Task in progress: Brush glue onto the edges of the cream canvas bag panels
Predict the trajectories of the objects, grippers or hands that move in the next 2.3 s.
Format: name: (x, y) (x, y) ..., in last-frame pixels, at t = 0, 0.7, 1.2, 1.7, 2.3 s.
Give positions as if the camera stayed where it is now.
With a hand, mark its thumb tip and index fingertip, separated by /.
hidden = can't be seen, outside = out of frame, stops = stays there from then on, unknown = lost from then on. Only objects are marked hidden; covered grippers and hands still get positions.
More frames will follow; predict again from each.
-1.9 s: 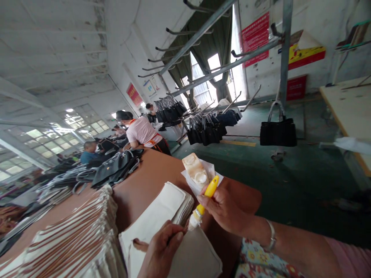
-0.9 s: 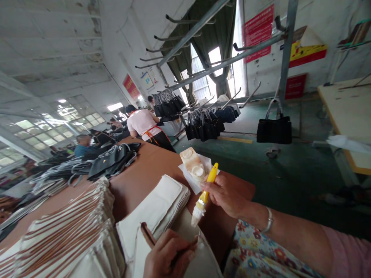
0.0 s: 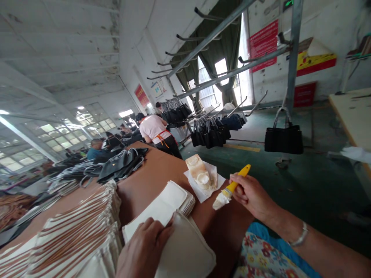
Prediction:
yellow-handled glue brush: (232, 186) (261, 163) (213, 170) (206, 172) (213, 175)
cream canvas bag panel: (177, 253) (149, 233) (170, 235) (175, 229) (172, 248)
left hand: (170, 228)/(166, 240) (88, 206)/(120, 225) (157, 223)/(159, 223) (166, 214)/(166, 222) (164, 223)/(169, 228)
right hand: (231, 177)/(234, 184) (263, 155)/(267, 162) (212, 167)/(212, 169) (203, 175)/(202, 176) (208, 174)/(210, 178)

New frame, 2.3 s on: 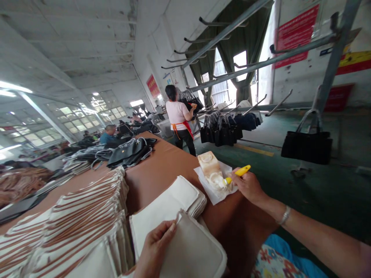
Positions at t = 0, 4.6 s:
yellow-handled glue brush: (234, 177) (255, 203)
left hand: (177, 223)/(181, 229) (172, 185)/(170, 188)
right hand: (228, 174)/(229, 179) (254, 189)/(255, 202)

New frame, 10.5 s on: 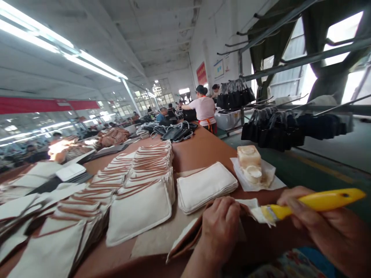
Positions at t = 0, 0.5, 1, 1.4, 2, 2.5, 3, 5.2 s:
yellow-handled glue brush: hidden hidden (278, 159) (264, 162) (270, 162) (251, 166) (263, 167) hidden
cream canvas bag panel: (206, 225) (250, 166) (214, 190) (214, 192) (225, 189) (238, 198) (243, 204) (135, 215)
left hand: (239, 211)/(242, 211) (184, 114)/(211, 144) (202, 181)/(198, 185) (209, 175)/(208, 178) (217, 178)/(220, 177) (227, 187)/(228, 185) (229, 192)/(229, 188) (152, 180)/(149, 188)

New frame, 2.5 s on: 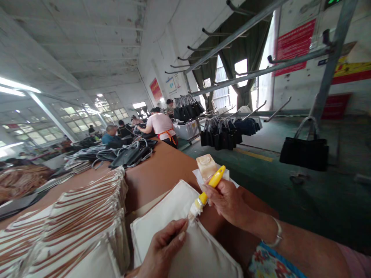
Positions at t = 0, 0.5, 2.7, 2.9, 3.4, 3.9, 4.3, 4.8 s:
yellow-handled glue brush: (207, 193) (216, 194) hidden hidden hidden hidden (242, 202) (256, 198)
cream canvas bag panel: (197, 256) (204, 262) outside outside outside outside (89, 258) (89, 258)
cream canvas bag panel: (162, 214) (162, 214) (162, 214) (162, 214) (162, 214) (162, 214) (174, 207) (180, 203)
left hand: (187, 232)/(190, 225) (191, 240)/(192, 228) outside outside unknown
right hand: (205, 187)/(207, 193) (212, 189)/(214, 197) unknown

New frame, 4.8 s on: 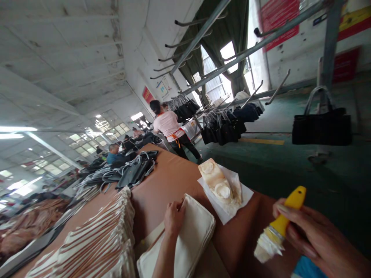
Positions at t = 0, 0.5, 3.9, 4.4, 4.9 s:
yellow-handled glue brush: (281, 224) (259, 220) outside (366, 234) (289, 221)
cream canvas bag panel: (185, 238) (210, 271) hidden outside outside
left hand: (184, 205)/(181, 207) (208, 242)/(208, 242) unknown
right hand: (280, 207)/(282, 225) (258, 205)/(256, 214) outside (359, 194)/(359, 220) (286, 198)/(285, 213)

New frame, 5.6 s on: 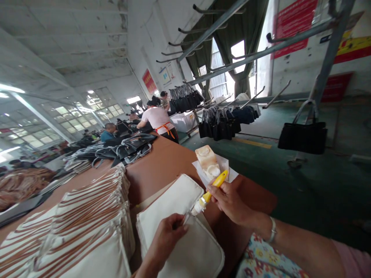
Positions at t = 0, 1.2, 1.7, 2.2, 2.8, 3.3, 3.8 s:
yellow-handled glue brush: (208, 196) (206, 196) (203, 208) (204, 214) (223, 198) (225, 200) (238, 190)
cream canvas bag panel: (185, 251) (204, 255) (203, 263) (205, 263) outside outside hidden
cream canvas bag panel: (167, 207) (167, 207) (167, 207) (167, 207) (167, 207) (167, 207) (175, 199)
left hand: (189, 224)/(187, 227) (203, 247)/(201, 250) (204, 258)/(206, 256) (204, 259)/(204, 262) (175, 269)/outside (107, 239)/(103, 228) (176, 181)/(174, 183)
right hand: (209, 186)/(210, 194) (202, 190)/(206, 199) (197, 200)/(203, 208) (195, 205)/(201, 212) (222, 188)/(229, 199) (222, 188)/(226, 199) (238, 175)/(241, 191)

